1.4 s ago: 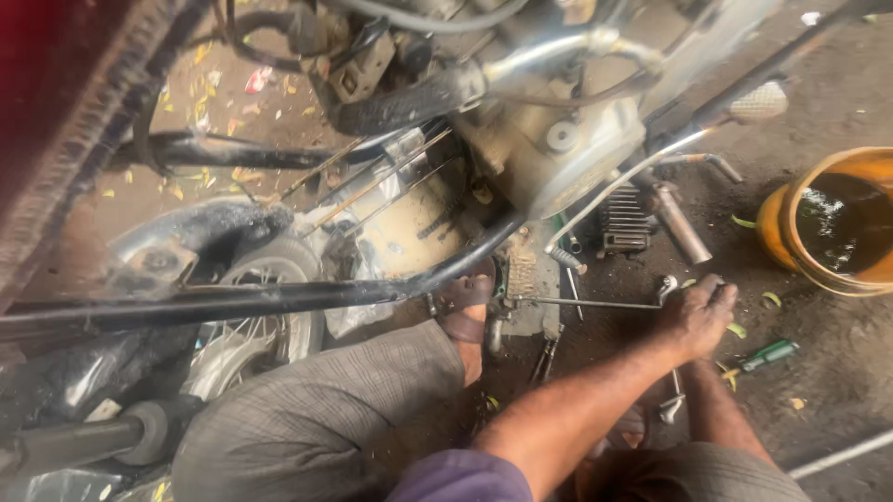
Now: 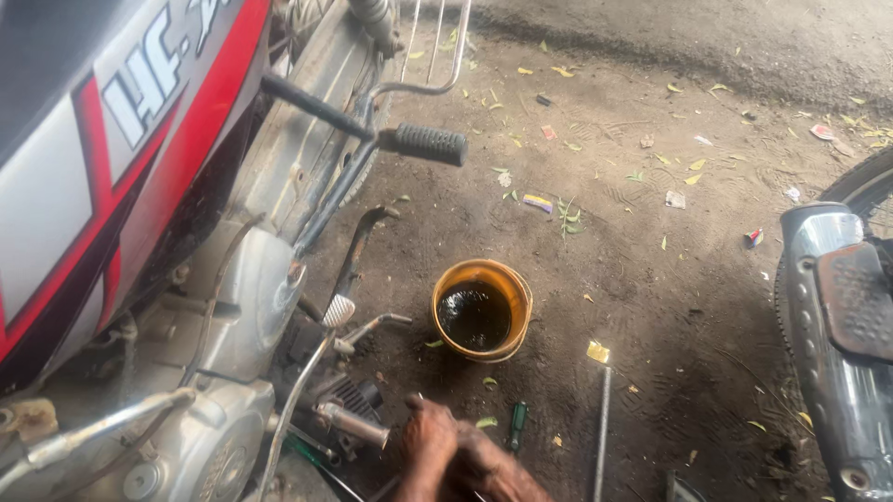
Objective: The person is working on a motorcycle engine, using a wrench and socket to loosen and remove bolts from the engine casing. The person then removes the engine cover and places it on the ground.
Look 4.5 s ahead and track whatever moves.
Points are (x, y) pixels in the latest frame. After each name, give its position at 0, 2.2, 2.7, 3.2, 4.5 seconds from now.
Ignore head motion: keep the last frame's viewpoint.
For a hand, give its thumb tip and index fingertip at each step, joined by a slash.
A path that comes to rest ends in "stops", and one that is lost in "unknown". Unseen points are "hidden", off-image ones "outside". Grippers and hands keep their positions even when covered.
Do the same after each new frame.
left hand: (442, 404)/(420, 407) (435, 372)/(429, 390) (425, 391)/(438, 410) (462, 370)/(475, 372) (468, 392)/(473, 399)
right hand: (443, 444)/(426, 434) (443, 384)/(442, 383) (450, 402)/(453, 405) (483, 438)/(497, 425) (503, 414)/(490, 426)

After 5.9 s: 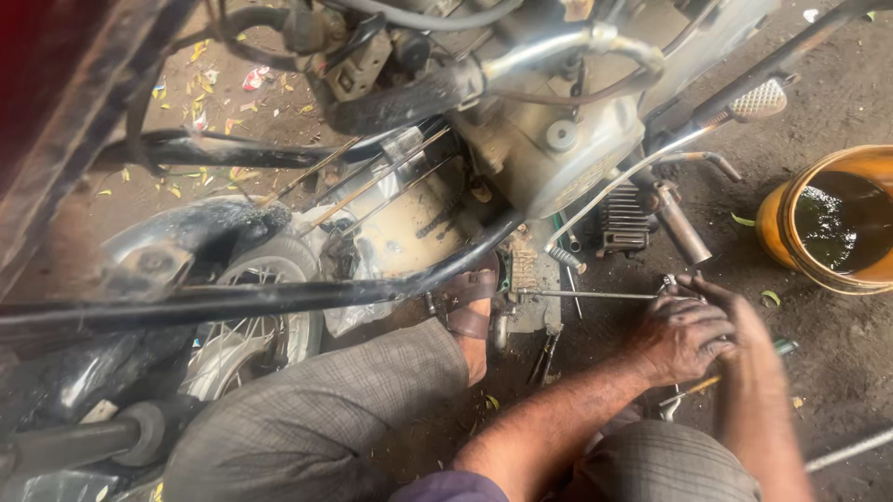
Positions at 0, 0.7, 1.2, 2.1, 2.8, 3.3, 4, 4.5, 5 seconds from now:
left hand: (728, 348)/(729, 331) (742, 245)/(740, 263) (731, 241)/(736, 257) (726, 262)/(714, 264) (681, 283)/(675, 269) (656, 291)/(655, 277) (734, 277)/(715, 291) (751, 239)/(743, 271) (770, 319)/(743, 327)
right hand: (701, 277)/(678, 279) (705, 286)/(700, 302) (705, 287)/(722, 286) (712, 292)/(696, 270) (702, 311)/(706, 289) (699, 288)/(683, 289) (721, 289)/(695, 297) (739, 289)/(712, 290) (709, 286)/(689, 287)

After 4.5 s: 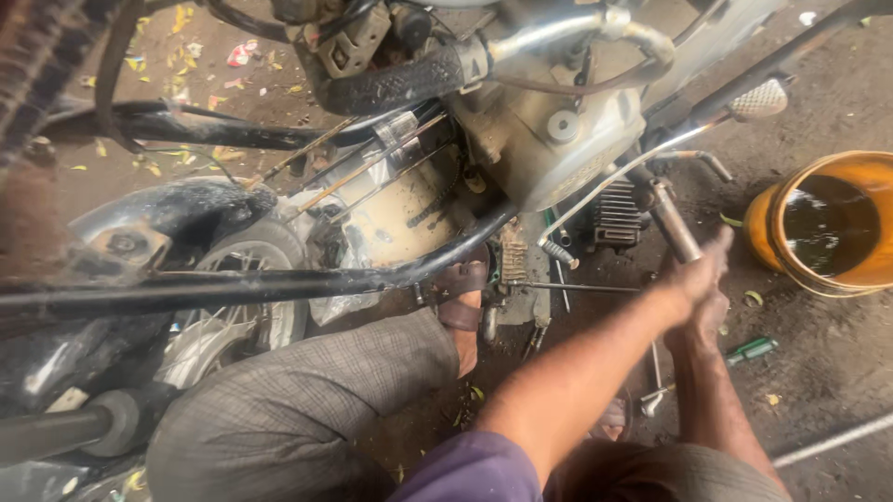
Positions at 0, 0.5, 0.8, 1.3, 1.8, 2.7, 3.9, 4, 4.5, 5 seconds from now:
long T-handle socket wrench: (607, 289) (603, 302) (592, 282) (581, 275) (571, 277) (583, 278) (585, 285) (604, 280) (598, 277) (597, 274)
left hand: (726, 228)/(719, 259) (745, 307)/(720, 315) (687, 268)/(676, 277) (665, 267)/(655, 271) (705, 215)/(704, 231) (664, 277)/(653, 287) (674, 282)/(654, 277) (658, 282)/(653, 293) (689, 249)/(706, 254) (677, 260)/(694, 257)
right hand: (717, 277)/(690, 279) (688, 275)/(669, 277) (687, 273)/(680, 285) (681, 259)/(683, 249) (674, 266)/(682, 271) (701, 259)/(676, 268) (661, 274)/(658, 283) (659, 273)/(658, 280) (672, 267)/(666, 277) (683, 264)/(680, 274)

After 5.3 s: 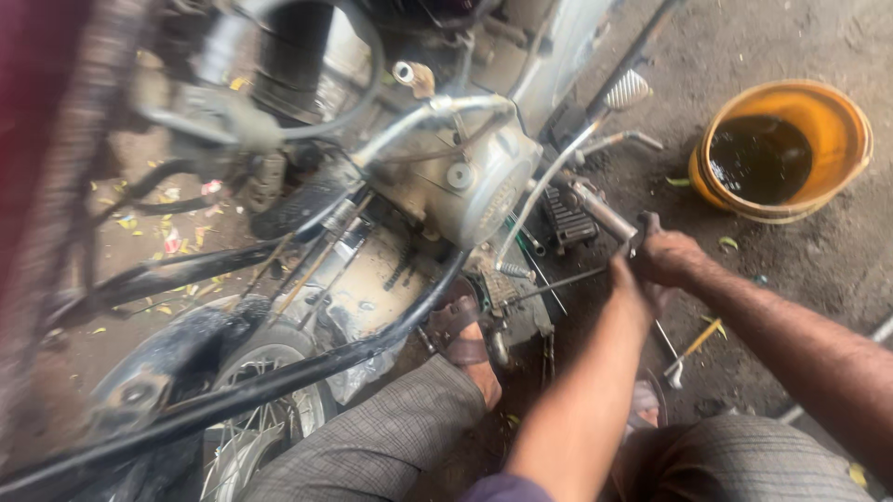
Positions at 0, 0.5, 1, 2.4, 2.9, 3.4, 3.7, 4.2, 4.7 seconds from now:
long T-handle socket wrench: (575, 278) (576, 298) (574, 283) (598, 282) (595, 278) (589, 279) (590, 284) (577, 280) (580, 283)
left hand: (640, 240)/(661, 239) (692, 207)/(682, 213) (671, 185)/(681, 202) (686, 217)/(684, 227) (692, 218)/(676, 213) (714, 282)/(698, 277) (696, 298)/(687, 277) (670, 191)/(681, 206) (672, 197)/(683, 212)
right hand: (638, 252)/(653, 242) (656, 273)/(664, 285) (652, 253)/(671, 235) (695, 263)/(675, 252) (685, 236)/(663, 230) (681, 233)/(661, 237) (660, 244)/(648, 254) (658, 254)/(665, 265) (657, 258)/(669, 260)

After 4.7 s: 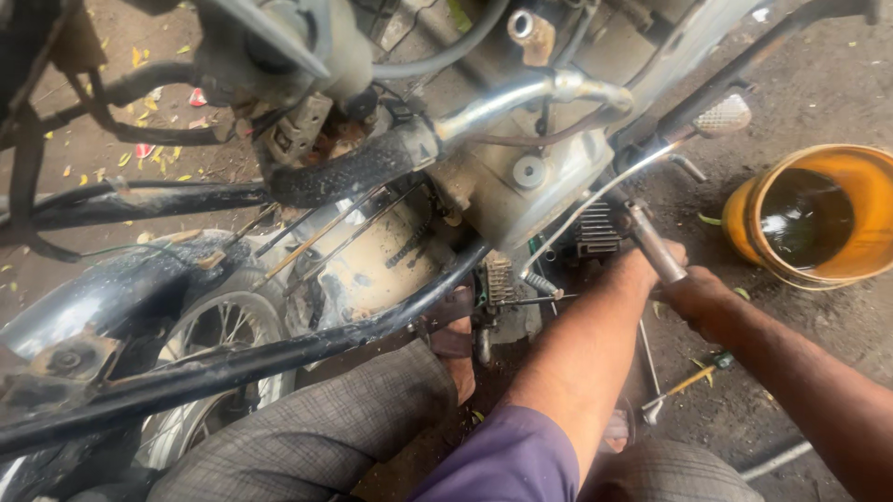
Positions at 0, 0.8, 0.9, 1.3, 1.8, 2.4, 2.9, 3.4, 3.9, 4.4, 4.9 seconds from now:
long T-handle socket wrench: (569, 297) (588, 291) (588, 297) (589, 297) (589, 307) (590, 305) (585, 301) (580, 296) (597, 300) (596, 299) (592, 295)
left hand: (681, 235)/(686, 252) (700, 241)/(690, 256) (697, 233)/(693, 248) (704, 250)/(700, 276) (705, 273)/(685, 262) (717, 301)/(703, 302) (694, 343)/(688, 324) (703, 234)/(695, 242) (705, 263)/(701, 273) (705, 257)/(701, 271) (709, 317)/(674, 292)
right hand: (655, 293)/(666, 297) (673, 280)/(690, 263) (677, 276)/(681, 264) (675, 272)/(667, 277) (715, 322)/(694, 312) (711, 281)/(683, 281) (672, 281)/(652, 286) (660, 305)/(663, 308) (678, 271)/(674, 276) (692, 267)/(667, 256) (665, 272)/(663, 278)

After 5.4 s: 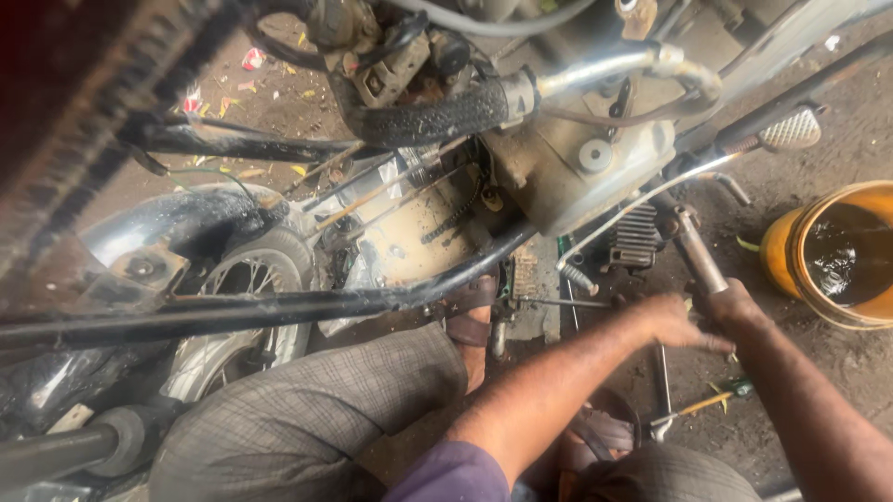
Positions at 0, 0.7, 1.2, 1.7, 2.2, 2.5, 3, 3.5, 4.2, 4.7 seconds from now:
long T-handle socket wrench: (603, 305) (613, 296) (620, 298) (619, 307) (622, 305) (629, 300) (620, 290) (623, 304) (617, 299) (600, 297)
left hand: (729, 355)/(686, 313) (689, 312)/(670, 309) (781, 259)/(782, 278) (767, 357)/(759, 358) (746, 348)/(748, 347) (739, 330)/(725, 323) (732, 302)/(717, 293) (778, 297)/(750, 291) (765, 326)/(727, 273) (725, 253)/(714, 261)
right hand: (695, 287)/(694, 285) (727, 279)/(714, 286) (725, 300)/(699, 287) (691, 281)/(688, 272) (693, 263)/(686, 257) (708, 234)/(709, 237) (738, 268)/(728, 256) (722, 281)/(704, 281) (705, 296)/(685, 301) (681, 311)/(683, 317)

